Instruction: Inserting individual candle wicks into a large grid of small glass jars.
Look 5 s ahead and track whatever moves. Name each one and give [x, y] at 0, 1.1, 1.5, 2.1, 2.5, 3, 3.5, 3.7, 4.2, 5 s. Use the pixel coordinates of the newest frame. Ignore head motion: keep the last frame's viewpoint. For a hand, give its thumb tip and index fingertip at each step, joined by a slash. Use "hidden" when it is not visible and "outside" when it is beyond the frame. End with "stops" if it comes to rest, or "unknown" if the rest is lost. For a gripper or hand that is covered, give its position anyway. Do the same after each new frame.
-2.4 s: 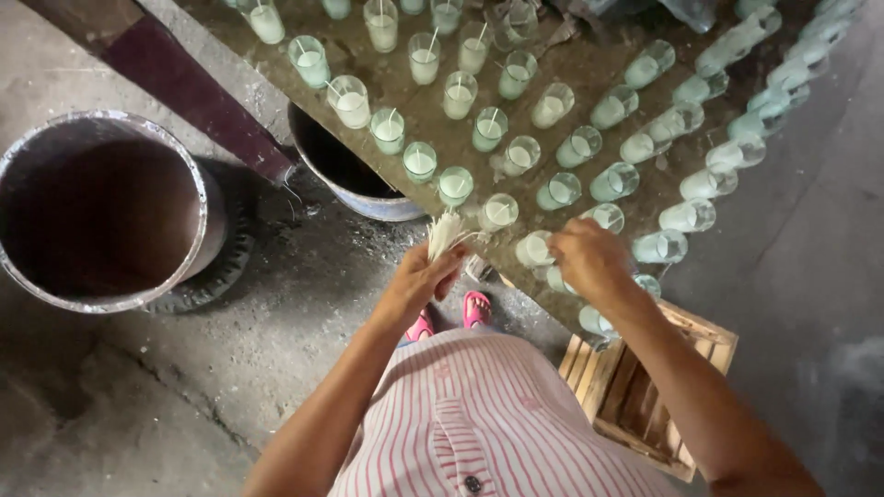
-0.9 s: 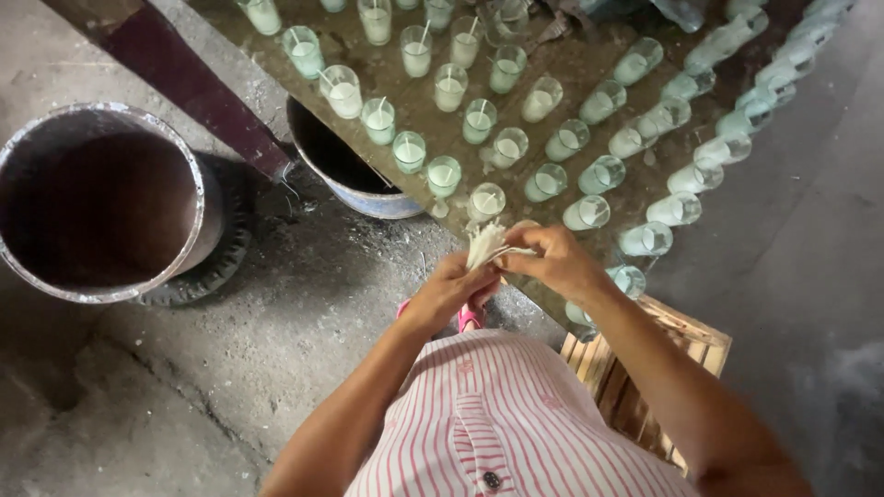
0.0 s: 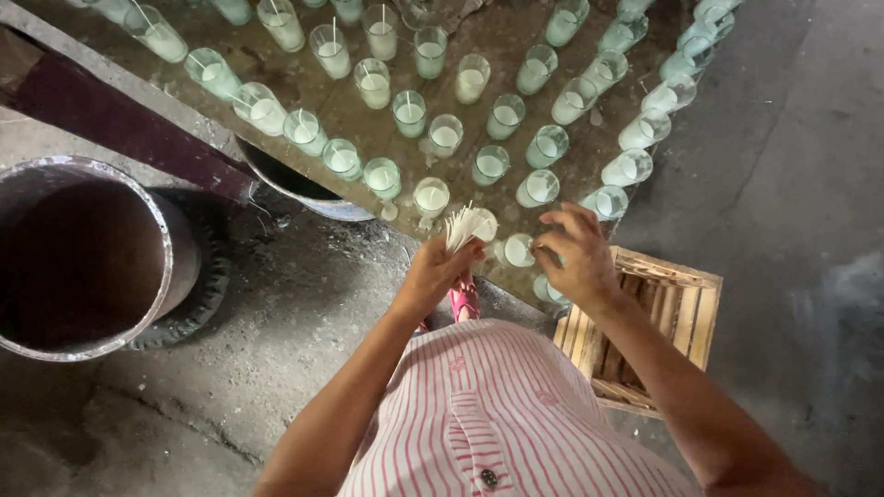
bundle of white wicks: [461, 229] [493, 247] [493, 240] [482, 232] [486, 236] [513, 246] [540, 251] [575, 251] [556, 234] [591, 232]
single white wick: hidden [516, 249] [524, 245] [557, 256] [572, 286] [568, 286] stops
single white wick: hidden hidden hidden hidden hidden hidden [567, 258] [603, 262] [599, 251] [592, 250]
left hand: [477, 248]/[479, 256] [501, 271]/[501, 282] [504, 265]/[501, 272] [500, 250]/[500, 270] [502, 256]/[503, 276] [525, 266]/[516, 280] [558, 272]/[553, 283] [583, 274]/[576, 281] [562, 258]/[560, 260] [598, 249]/[589, 267]
right hand: [533, 246]/[537, 245] [508, 267]/[507, 263] [518, 266]/[522, 262] [567, 259]/[568, 255] [576, 281]/[579, 284] [569, 286]/[571, 286] [572, 283]/[573, 263] [595, 268]/[597, 257] [604, 249]/[605, 251] [591, 244]/[591, 248]

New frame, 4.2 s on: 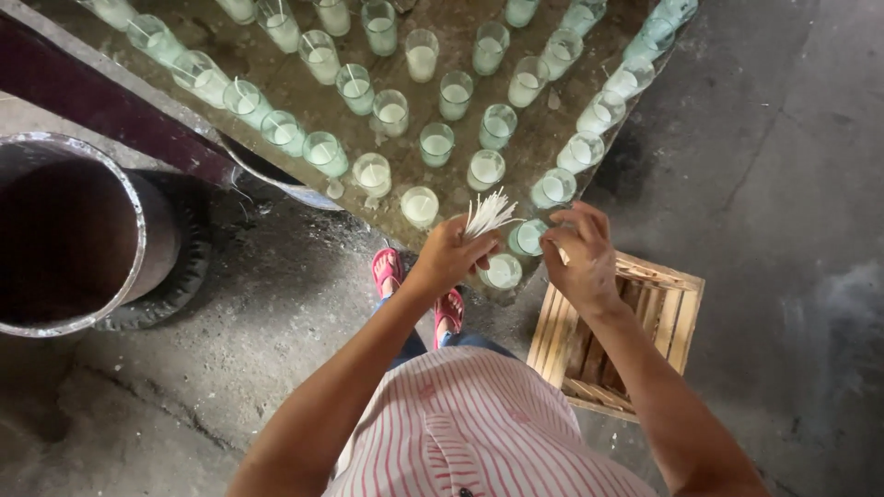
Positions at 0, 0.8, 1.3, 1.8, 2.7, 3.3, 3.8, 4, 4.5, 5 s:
bundle of white wicks: [488, 217] [513, 212] [495, 191] [494, 198] [474, 190] [471, 170] [441, 154] [427, 150] [415, 147] [412, 140]
single white wick: hidden [534, 218] [569, 184] [573, 182] [552, 189] hidden hidden hidden hidden hidden
single white wick: hidden hidden hidden hidden hidden [493, 174] [512, 149] [493, 162] [487, 172] hidden
left hand: [493, 241]/[493, 244] [519, 230]/[511, 248] [503, 214]/[501, 227] [502, 217]/[496, 231] [484, 206]/[480, 226] [480, 190]/[482, 211] [458, 170]/[457, 190] [441, 166]/[443, 188] [431, 162]/[434, 180] [424, 159]/[428, 181]
right hand: [545, 236]/[545, 239] [523, 228]/[523, 232] [578, 182]/[581, 179] [590, 171]/[589, 170] [556, 189]/[567, 195] [485, 189]/[492, 190] [509, 155]/[511, 150] [491, 163]/[495, 161] [487, 168]/[492, 166] [436, 168]/[438, 156]

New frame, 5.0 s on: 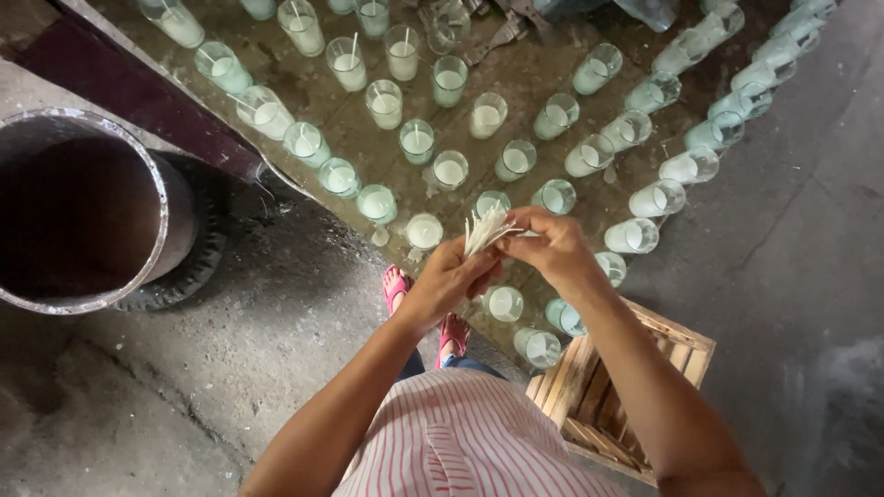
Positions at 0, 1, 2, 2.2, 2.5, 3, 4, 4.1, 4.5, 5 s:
bundle of white wicks: [485, 231] [427, 217] [411, 194] [393, 191] [380, 187] [390, 178] [367, 143] [367, 141] [367, 128] [408, 131]
single white wick: [508, 231] [497, 207] stops
single white wick: hidden hidden [443, 185] [465, 163] [458, 165] [456, 166] stops
single white wick: hidden hidden hidden hidden hidden [425, 167] [459, 71] [459, 73] [449, 66] [448, 70]
left hand: [495, 252]/[495, 273] [443, 237]/[443, 245] [426, 212]/[430, 227] [406, 207]/[413, 218] [398, 199]/[402, 213] [407, 195]/[411, 212] [387, 152]/[396, 170] [385, 150]/[394, 168] [386, 138]/[397, 154] [426, 143]/[426, 171]
right hand: [498, 251]/[501, 238] [500, 206]/[498, 203] [462, 191]/[462, 187] [477, 158]/[479, 155] [466, 160]/[467, 161] [431, 177]/[433, 168] [466, 73]/[465, 69] [466, 76]/[465, 74] [454, 79]/[456, 71] [453, 124]/[459, 124]

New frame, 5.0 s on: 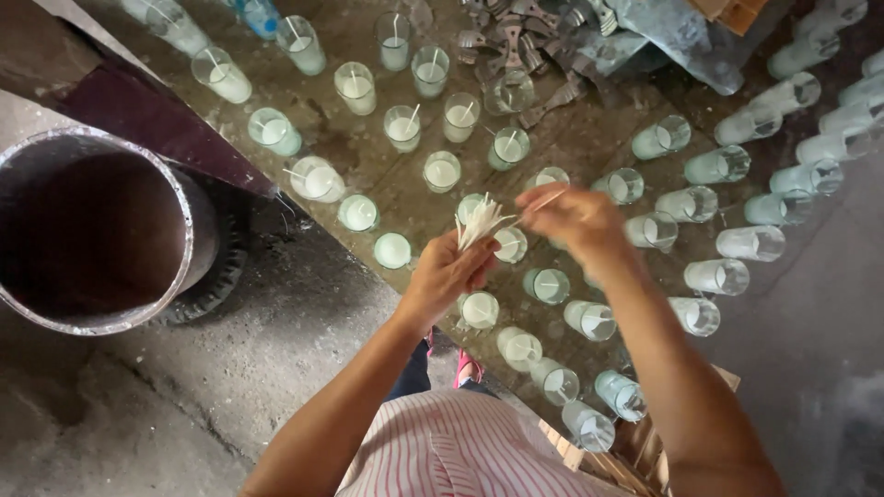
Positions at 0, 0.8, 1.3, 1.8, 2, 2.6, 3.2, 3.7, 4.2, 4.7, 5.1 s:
bundle of white wicks: [478, 224] [468, 228] [518, 262] [506, 268] [503, 270] [550, 285] [570, 311] [542, 330] [574, 349] [617, 372] [661, 336]
single white wick: [541, 202] [556, 178] stops
single white wick: hidden hidden [543, 256] [590, 228] [580, 228] stops
single white wick: hidden hidden hidden hidden hidden [571, 282] [628, 291] [614, 259] [629, 271] [621, 273] [621, 273]
single white wick: hidden hidden hidden hidden hidden hidden hidden hidden hidden [655, 375] [769, 356]
left hand: [498, 239]/[494, 264] [488, 244]/[491, 262] [534, 281]/[528, 300] [525, 289]/[524, 306] [522, 291]/[522, 306] [561, 311]/[558, 325] [586, 333]/[582, 354] [569, 346]/[567, 363] [596, 371]/[590, 385] [640, 399]/[622, 412] [686, 361]/[676, 376]
right hand: [526, 219]/[531, 217] [560, 187]/[561, 175] [528, 273]/[535, 266] [601, 225]/[603, 223] [586, 225]/[588, 226] [555, 304]/[561, 289] [643, 304]/[646, 298] [622, 264]/[624, 265] [639, 292]/[640, 282] [635, 385]/[637, 376] [772, 353]/[785, 354]

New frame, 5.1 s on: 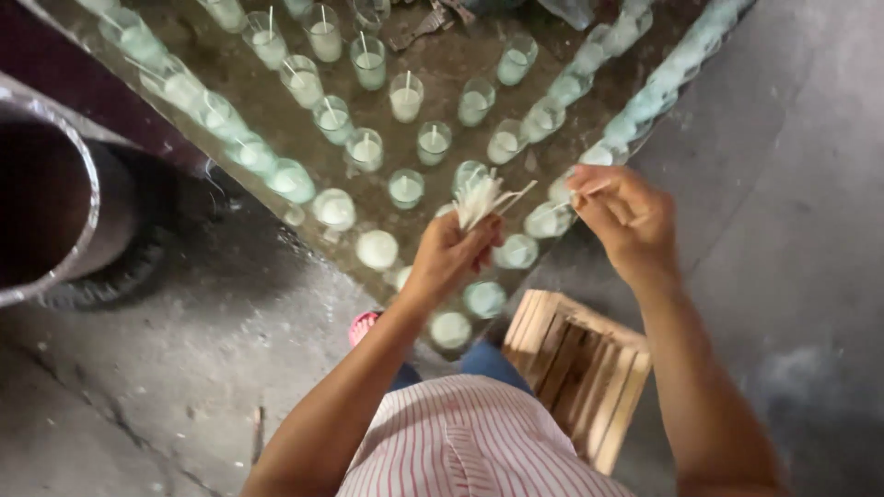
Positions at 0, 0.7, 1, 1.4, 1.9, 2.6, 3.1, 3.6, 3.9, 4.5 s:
bundle of white wicks: [478, 202] [521, 219] [519, 224] [531, 219] [486, 155] [496, 139] [524, 100] [512, 113] [508, 118] [540, 110]
single white wick: [564, 204] [552, 219] stops
single white wick: hidden hidden [543, 206] [573, 208] [506, 81] [483, 90] stops
single white wick: hidden hidden hidden hidden hidden hidden [525, 91] [525, 43] [517, 51] [525, 46]
left hand: [500, 223]/[497, 243] [545, 229]/[545, 241] [544, 240]/[544, 249] [549, 234]/[549, 242] [506, 162]/[516, 169] [513, 135]/[528, 143] [545, 102]/[556, 118] [534, 111]/[540, 120] [529, 119]/[534, 123] [561, 106]/[571, 123]
right hand: [567, 202]/[576, 201] [547, 218]/[553, 217] [556, 229]/[553, 213] [557, 224]/[558, 213] [507, 76]/[511, 74] [480, 93]/[478, 84] [534, 105]/[530, 97] [523, 33]/[529, 29] [518, 50]/[521, 44] [558, 102]/[547, 96]

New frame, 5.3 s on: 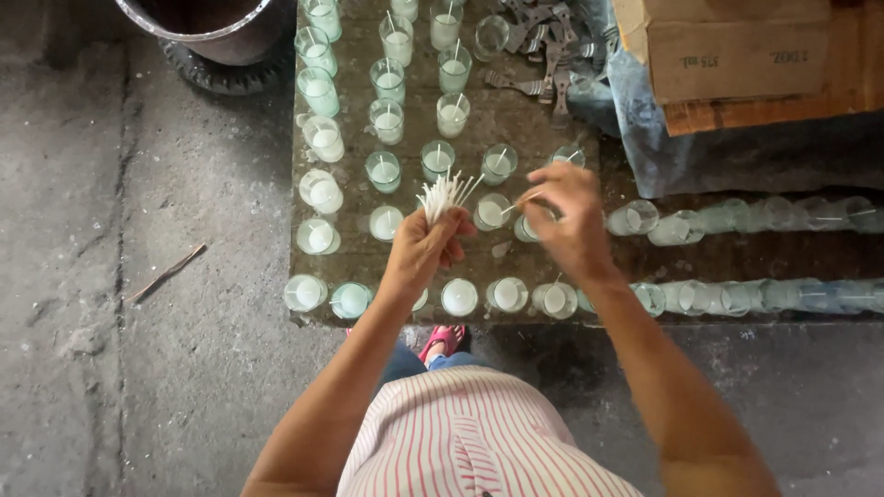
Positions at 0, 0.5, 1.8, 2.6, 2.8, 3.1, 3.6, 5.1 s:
bundle of white wicks: [443, 199] [442, 211] [452, 205] [546, 226] [558, 242] [560, 255] [582, 265] [574, 284]
single white wick: [518, 204] [495, 211] stops
single white wick: hidden hidden hidden [623, 212] [601, 225] [588, 222] [606, 230] [606, 230]
single white wick: hidden hidden hidden hidden hidden hidden [598, 258] [650, 211]
left hand: [458, 211]/[468, 223] [457, 223]/[463, 231] [465, 222]/[469, 234] [563, 240]/[563, 258] [575, 250]/[573, 274] [570, 265]/[574, 284] [596, 280]/[594, 299] [598, 297]/[591, 305]
right hand: [523, 203]/[524, 202] [497, 211]/[500, 209] [542, 231]/[548, 223] [631, 209]/[634, 208] [606, 218]/[611, 219] [585, 219]/[591, 218] [598, 278]/[592, 268] [656, 212]/[664, 202]

